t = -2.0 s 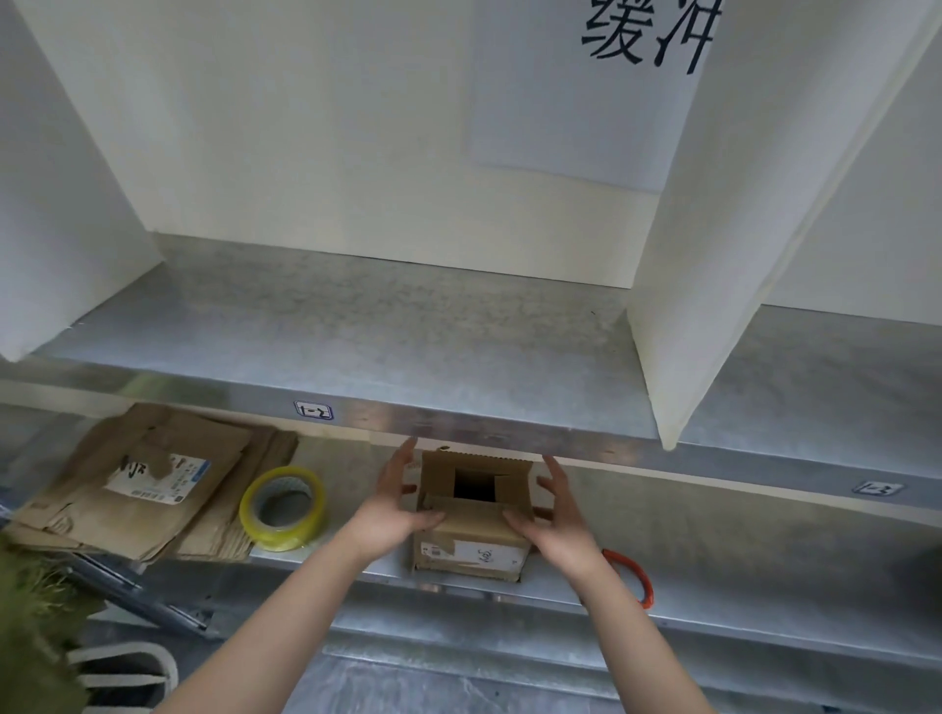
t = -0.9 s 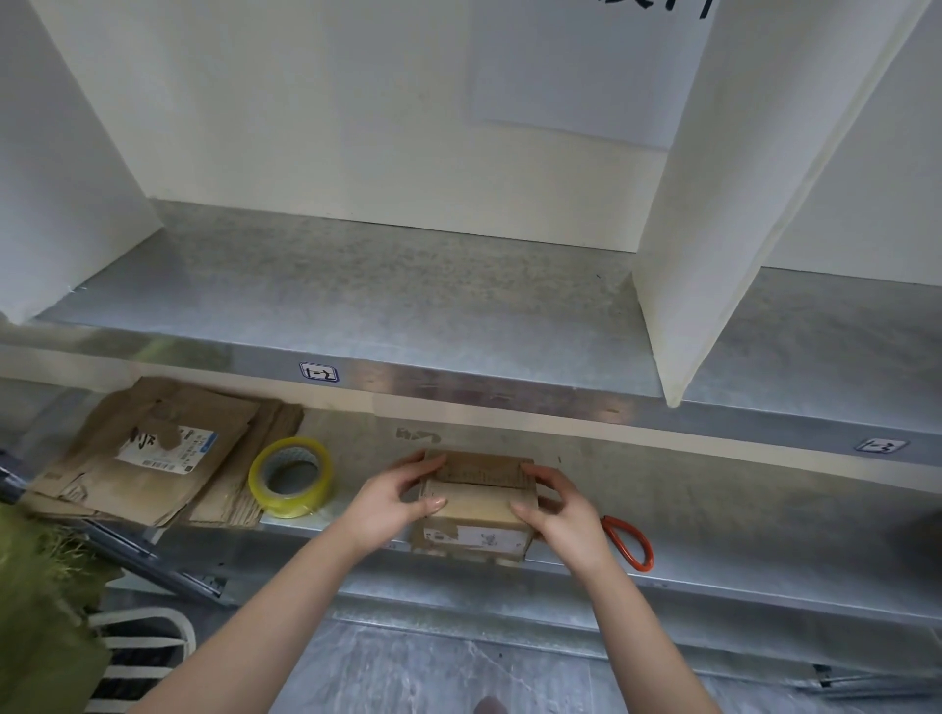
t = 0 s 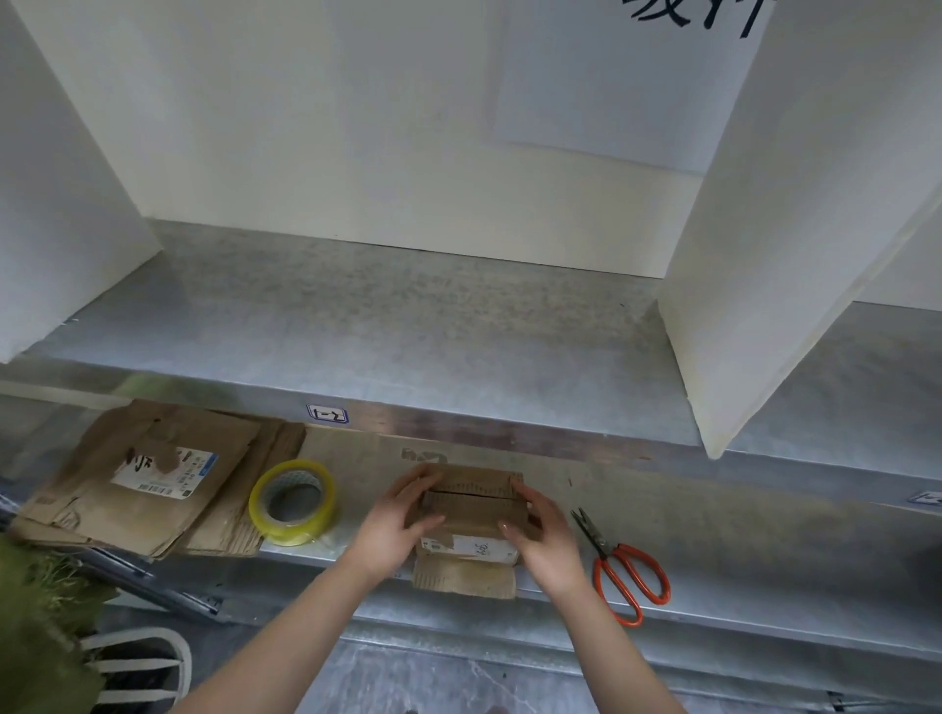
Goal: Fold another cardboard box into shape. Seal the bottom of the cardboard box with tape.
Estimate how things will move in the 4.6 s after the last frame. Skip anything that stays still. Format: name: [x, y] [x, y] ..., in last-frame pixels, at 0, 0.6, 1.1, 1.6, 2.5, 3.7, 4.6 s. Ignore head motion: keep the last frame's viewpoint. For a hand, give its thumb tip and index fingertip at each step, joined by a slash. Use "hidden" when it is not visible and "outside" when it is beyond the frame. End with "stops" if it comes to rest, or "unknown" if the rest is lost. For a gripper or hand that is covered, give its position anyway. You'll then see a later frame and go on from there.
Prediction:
yellow roll of packing tape: [293, 502] [293, 502] [293, 502] [290, 499] [277, 514] [446, 460] [463, 475]
left hand: [443, 513]/[445, 471] [437, 500]/[434, 450] [297, 559]/[302, 516] [280, 551]/[305, 509] [272, 535]/[294, 488] [479, 479]/[452, 464] [487, 476]/[467, 472]
right hand: [500, 521]/[510, 484] [504, 507]/[515, 467] [334, 557]/[323, 514] [349, 542]/[356, 507] [336, 526]/[343, 534] [523, 471]/[524, 481] [542, 490]/[538, 495]

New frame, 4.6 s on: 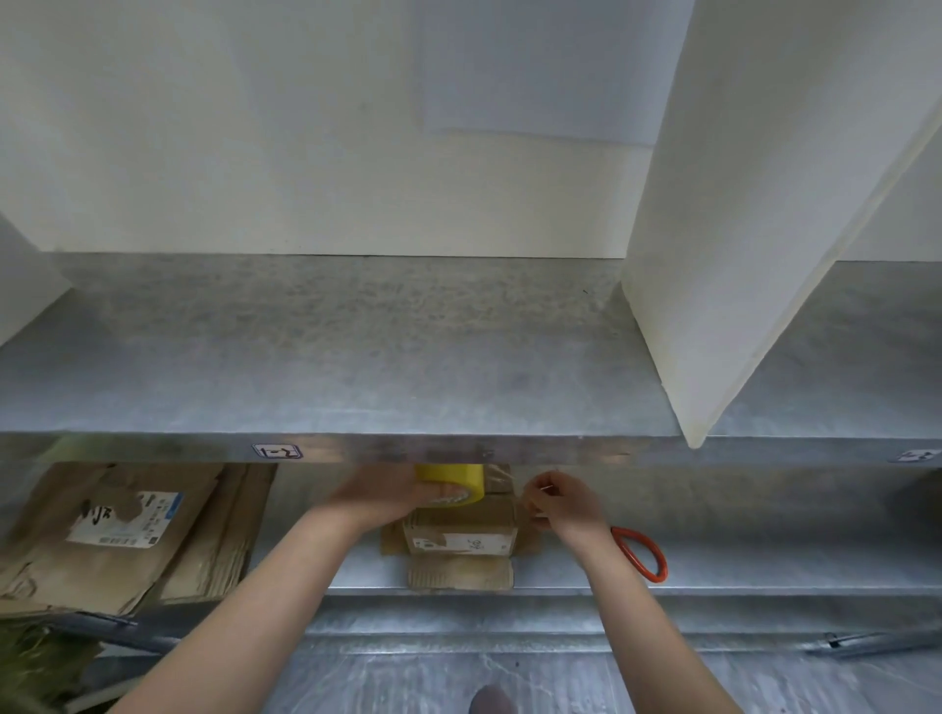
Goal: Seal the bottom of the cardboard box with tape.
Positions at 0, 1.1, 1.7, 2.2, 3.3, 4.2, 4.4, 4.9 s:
small brown cardboard box: [462, 526] [458, 527] [456, 526] [454, 518] [449, 519] [446, 511] stops
yellow roll of packing tape: [445, 483] [451, 484] [435, 484] [359, 504] [335, 534] [347, 519] stops
red-handled scissors: [631, 551] [631, 551] [631, 551] [631, 551] [631, 551] [598, 537] [607, 544] [609, 546]
left hand: [468, 483]/[448, 479] [478, 480]/[451, 477] [439, 493]/[428, 483] [386, 515]/[383, 463] [357, 536]/[349, 497] [364, 530]/[367, 488] stops
right hand: [529, 486]/[525, 491] [483, 532]/[502, 481] [479, 520]/[498, 472] [478, 521]/[495, 475] [475, 521]/[491, 474] [586, 568]/[591, 546] [608, 569]/[621, 541] [617, 562]/[629, 543]

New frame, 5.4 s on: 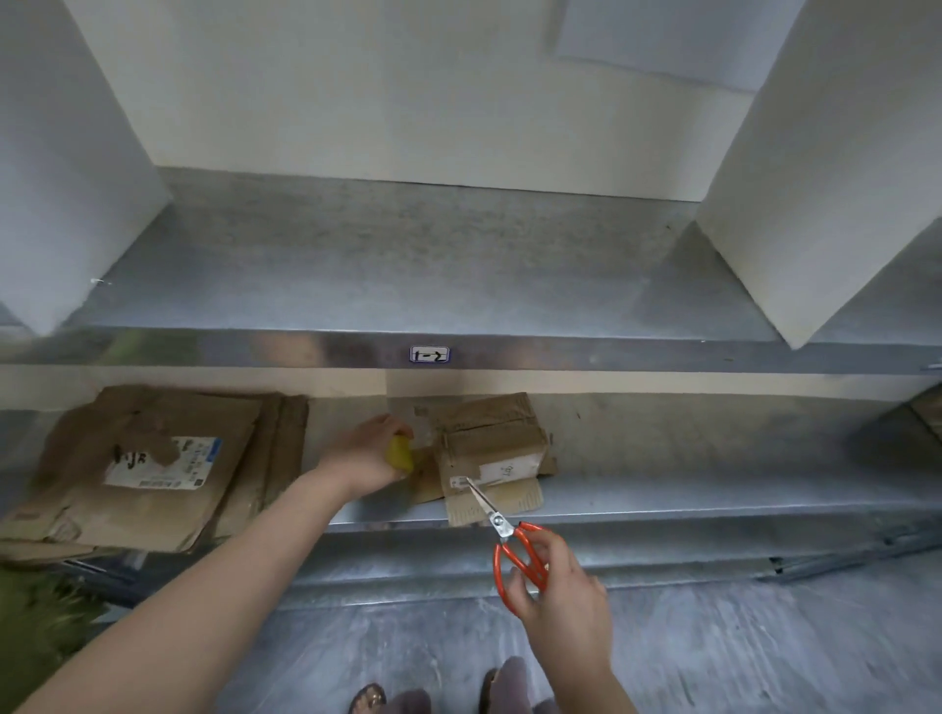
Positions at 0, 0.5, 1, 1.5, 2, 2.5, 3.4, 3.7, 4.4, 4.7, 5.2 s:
yellow roll of packing tape: [395, 453] [391, 451] [389, 451] [392, 451] [392, 451] [394, 453] [391, 454] [374, 449] [363, 453] [350, 467] [331, 487]
red-handled scissors: [511, 545] [439, 530] [432, 518] [438, 519] [500, 538] [606, 479] [597, 478] stops
left hand: [412, 469]/[413, 433] [405, 471]/[410, 432] [402, 468]/[408, 430] [402, 468]/[410, 431] [406, 466]/[410, 430] [414, 465]/[409, 431] [412, 463]/[407, 437] [380, 457]/[400, 431] [378, 465]/[377, 440] [361, 481]/[365, 452] [338, 495]/[349, 466]
right hand: [508, 574]/[521, 533] [402, 531]/[445, 523] [421, 513]/[446, 512] [432, 513]/[451, 510] [480, 555]/[503, 525] [600, 488]/[622, 473] [500, 442]/[499, 416] [500, 444]/[496, 421] [499, 447]/[489, 426] [383, 482]/[382, 466] [350, 478]/[357, 479]

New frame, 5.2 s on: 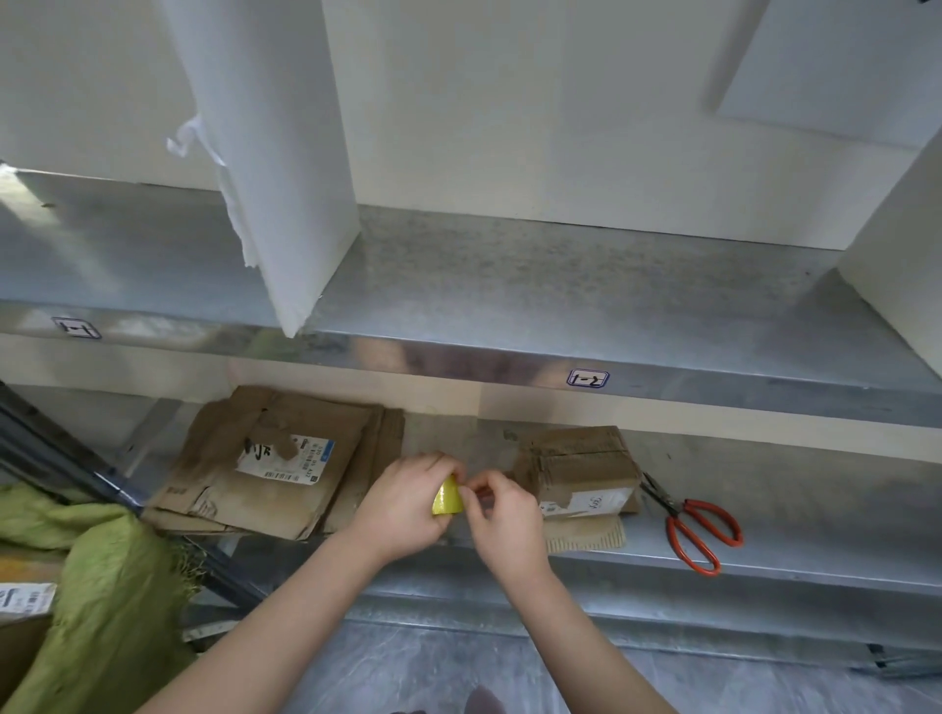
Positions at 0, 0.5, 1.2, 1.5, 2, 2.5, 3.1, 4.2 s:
yellow roll of packing tape: [443, 496] [444, 506] [440, 508] [440, 504] [439, 499] [404, 477] [414, 483] [413, 482]
left hand: [449, 505]/[460, 479] [449, 538]/[459, 461] [453, 540]/[454, 474] [454, 536]/[452, 469] [449, 532]/[452, 466] [441, 510]/[430, 449] [407, 553]/[437, 484] [414, 525]/[440, 473]
right hand: [461, 490]/[466, 492] [478, 481]/[475, 484] [473, 496]/[471, 501] [459, 495]/[470, 492] [459, 492]/[466, 489] [452, 506]/[460, 511] [482, 514]/[485, 526] [477, 512]/[495, 517]

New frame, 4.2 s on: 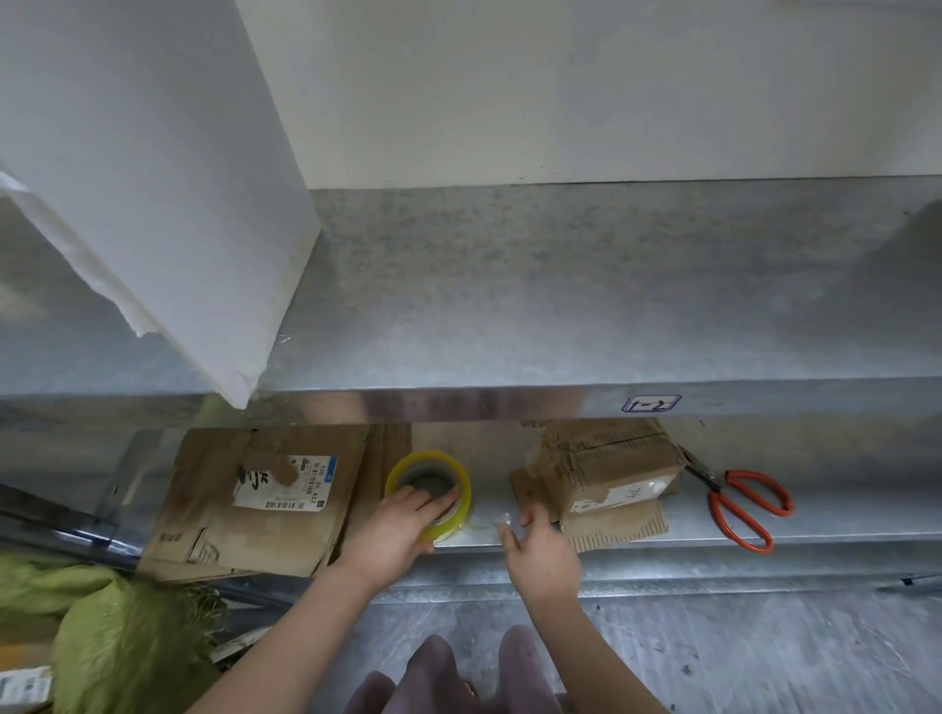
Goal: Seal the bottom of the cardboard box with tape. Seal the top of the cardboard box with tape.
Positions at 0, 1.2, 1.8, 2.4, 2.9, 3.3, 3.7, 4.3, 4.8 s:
small brown cardboard box: [609, 471] [612, 480] [623, 484] [619, 486] [630, 468] stops
left hand: [436, 540]/[457, 480] [593, 488]/[555, 447] [586, 459]/[576, 458] [639, 528]/[600, 458] [644, 512]/[623, 459] [604, 518]/[592, 471] [463, 559]/[447, 517] [426, 542]/[444, 506] [426, 521]/[443, 486]
right hand: [503, 517]/[523, 519] [651, 477]/[649, 431] [675, 474]/[666, 442] [654, 470]/[663, 440] [648, 505]/[645, 456] [690, 510]/[678, 464] [524, 557]/[507, 511] [499, 521]/[488, 495] [501, 514]/[507, 516]

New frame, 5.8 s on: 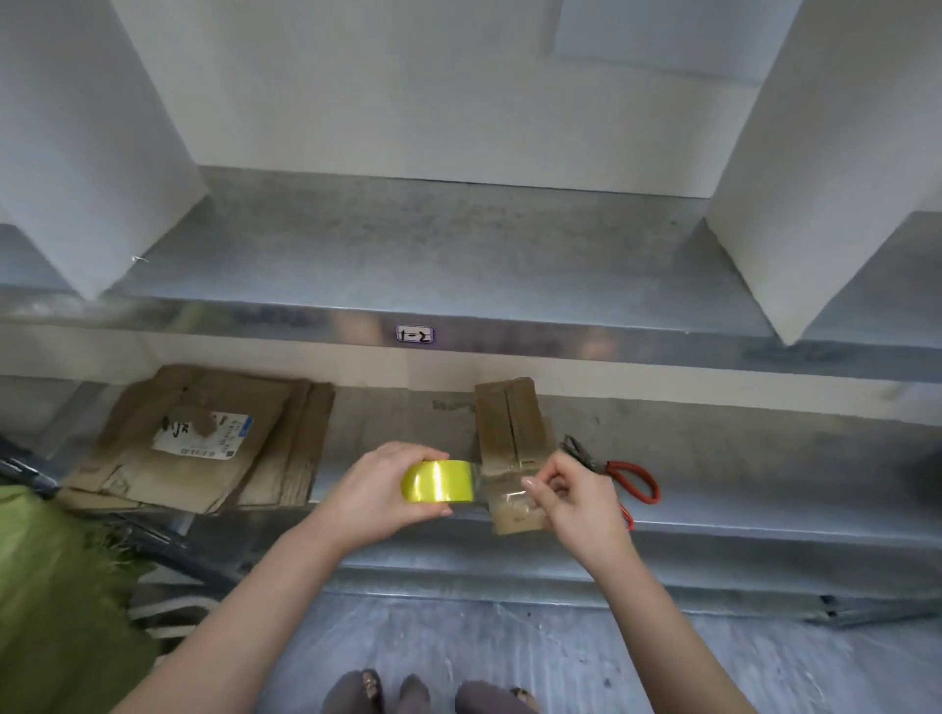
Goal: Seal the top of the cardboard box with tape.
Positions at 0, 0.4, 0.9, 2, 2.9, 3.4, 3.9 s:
yellow roll of packing tape: [436, 481] [468, 495] [453, 477] [470, 482] [459, 482] [440, 469] [440, 469]
left hand: [451, 508]/[448, 450] [481, 531]/[468, 478] [478, 495]/[463, 452] [486, 485]/[504, 441] [478, 503]/[459, 448] [455, 485]/[449, 450] [456, 491]/[450, 453]
right hand: [527, 479]/[542, 493] [575, 460]/[589, 470] [578, 460]/[592, 470] [544, 455]/[548, 445] [522, 460]/[536, 421] stops

